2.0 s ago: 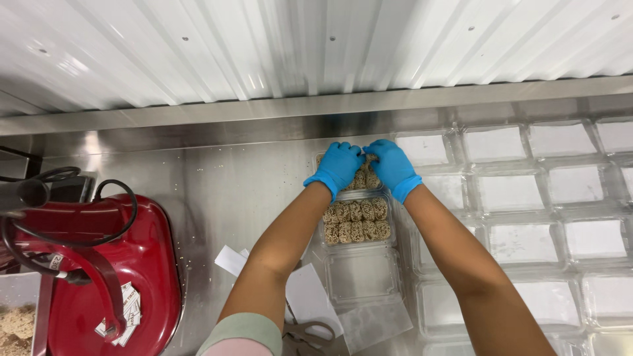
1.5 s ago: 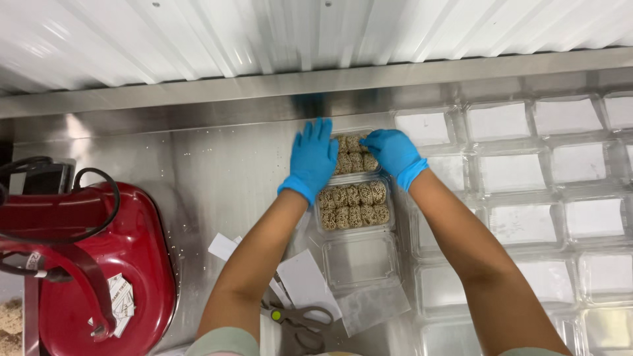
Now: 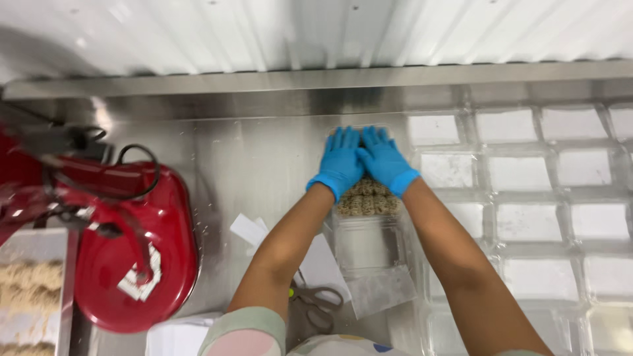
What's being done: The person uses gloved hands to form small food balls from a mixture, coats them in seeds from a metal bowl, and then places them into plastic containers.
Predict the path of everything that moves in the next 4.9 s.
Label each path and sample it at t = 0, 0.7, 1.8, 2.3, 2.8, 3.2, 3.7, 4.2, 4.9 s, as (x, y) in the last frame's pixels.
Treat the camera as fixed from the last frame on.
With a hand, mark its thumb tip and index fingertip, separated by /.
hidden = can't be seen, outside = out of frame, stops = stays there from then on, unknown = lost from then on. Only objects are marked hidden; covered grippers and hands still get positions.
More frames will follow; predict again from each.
sesame-coated ball: hidden hidden (90, 338) (94, 344) outside outside outside (434, 320) (456, 292)
sesame-coated ball: hidden hidden hidden hidden hidden outside outside (379, 329) (425, 288)
left hand: (361, 158)/(357, 135) (265, 335)/(271, 313) outside outside outside/(94, 344) outside outside (386, 311)/(392, 304) (424, 279)/(431, 269)
right hand: (363, 153)/(365, 129) (327, 198)/(322, 195) (113, 340)/(91, 318) (109, 345)/(79, 333) outside outside outside (434, 310)/(423, 296) (459, 296)/(450, 279)

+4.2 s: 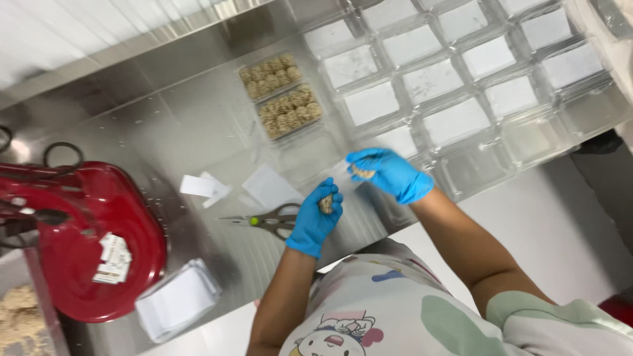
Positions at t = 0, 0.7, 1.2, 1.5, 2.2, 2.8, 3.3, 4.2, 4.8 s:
sesame-coated ball: (362, 171) (381, 147) (388, 149) (388, 149) (375, 151) (409, 158) stops
sesame-coated ball: (325, 204) (351, 168) (360, 149) (369, 145) (364, 137) (400, 142) stops
left hand: (324, 185)/(328, 177) (355, 149)/(360, 139) (363, 136)/(365, 124) (360, 142)/(359, 130) (365, 148)/(364, 134) (367, 161)/(363, 149) (268, 259)/(264, 237) outside outside
right hand: (360, 163)/(349, 157) (386, 149)/(374, 138) (384, 142)/(373, 122) (383, 136)/(372, 122) (386, 138)/(380, 126) (397, 140)/(387, 132) (339, 161)/(333, 145) outside outside

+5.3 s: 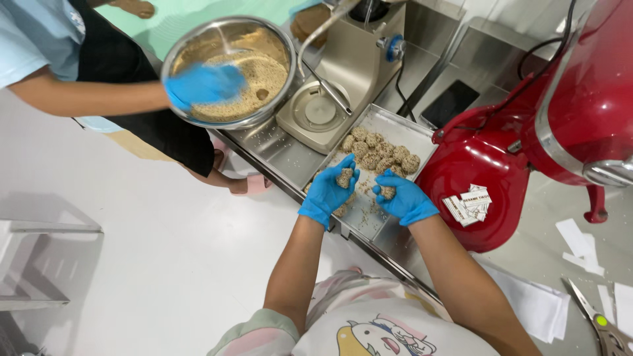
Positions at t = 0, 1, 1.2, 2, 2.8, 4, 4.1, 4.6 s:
sesame-coated ball: (388, 192) (378, 191) (362, 195) outside outside outside outside hidden
sesame-coated ball: (344, 178) (331, 184) (328, 196) outside outside outside outside outside
left hand: (341, 169)/(350, 158) (325, 168)/(331, 169) (326, 184)/(331, 179) (632, 345)/outside outside outside outside outside
right hand: (379, 178)/(382, 170) (375, 170)/(363, 173) (372, 180)/(359, 175) outside outside outside outside outside

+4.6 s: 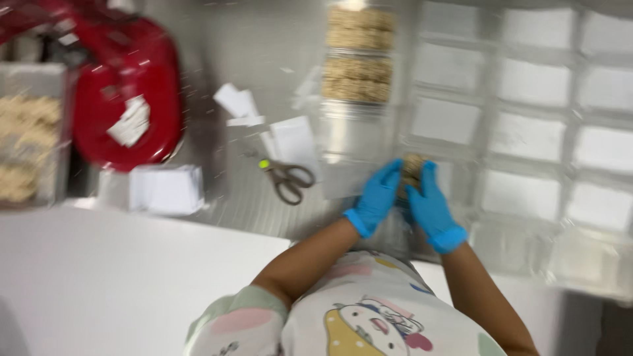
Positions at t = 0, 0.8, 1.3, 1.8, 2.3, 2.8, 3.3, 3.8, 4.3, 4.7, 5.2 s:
sesame-coated ball: hidden hidden hidden (142, 159) (142, 129) (152, 120) (151, 108) (139, 112) (146, 123) (137, 128) (127, 121)
sesame-coated ball: hidden hidden hidden hidden hidden (123, 147) (103, 144) (90, 135) (99, 152) (81, 156) (77, 144)
left hand: (396, 173)/(398, 162) (92, 213)/(70, 204) (130, 185)/(113, 177) (141, 173)/(131, 168) (139, 151)/(145, 150) (103, 132)/(110, 127) (84, 132)/(89, 130) (78, 134)/(78, 118) (73, 144)/(77, 132) (71, 149)/(65, 138) (63, 136)/(66, 127)
right hand: (410, 186)/(428, 161) (223, 185)/(206, 163) (136, 170)/(109, 161) (144, 162)/(130, 157) (123, 114)/(119, 124) (136, 109)/(133, 104) (128, 93)/(124, 102) (112, 99)/(99, 93) (123, 106)/(111, 105) (127, 111)/(117, 113) (110, 106)/(110, 111)

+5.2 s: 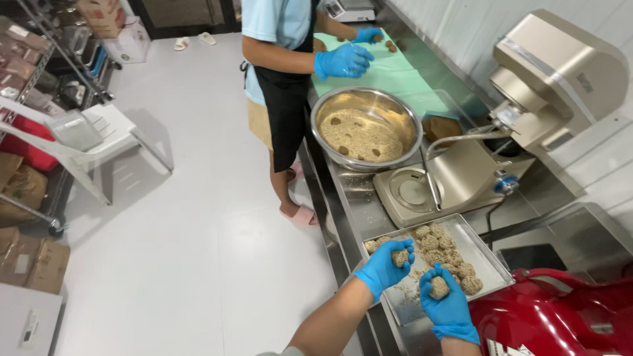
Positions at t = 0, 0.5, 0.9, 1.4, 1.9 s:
sesame-coated ball: (438, 288) outside outside outside outside
sesame-coated ball: (400, 257) outside outside outside outside
left hand: (405, 249)/(410, 247) (435, 334)/(447, 344) outside outside outside
right hand: (445, 274)/(441, 275) outside/(479, 330) outside outside outside

